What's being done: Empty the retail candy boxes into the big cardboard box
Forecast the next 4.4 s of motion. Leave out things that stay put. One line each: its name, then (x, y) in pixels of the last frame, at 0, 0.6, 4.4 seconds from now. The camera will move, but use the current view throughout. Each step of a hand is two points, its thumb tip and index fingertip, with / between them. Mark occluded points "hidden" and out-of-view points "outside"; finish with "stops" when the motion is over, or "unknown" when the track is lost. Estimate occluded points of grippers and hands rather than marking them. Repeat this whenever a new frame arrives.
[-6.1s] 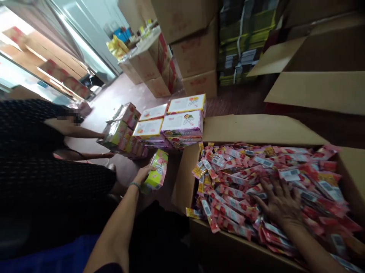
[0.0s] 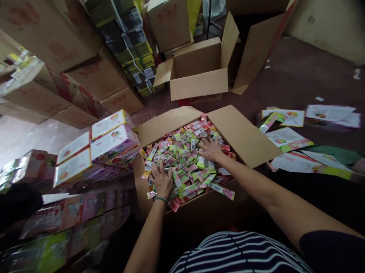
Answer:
big cardboard box: (188, 167) (188, 167) (229, 166)
pile of green candy packets: (184, 162) (185, 156) (225, 150)
left hand: (171, 170)/(161, 163) (177, 161)/(165, 155) (229, 179)/(220, 160)
right hand: (195, 152)/(197, 147) (197, 141)/(200, 139) (269, 186)/(260, 172)

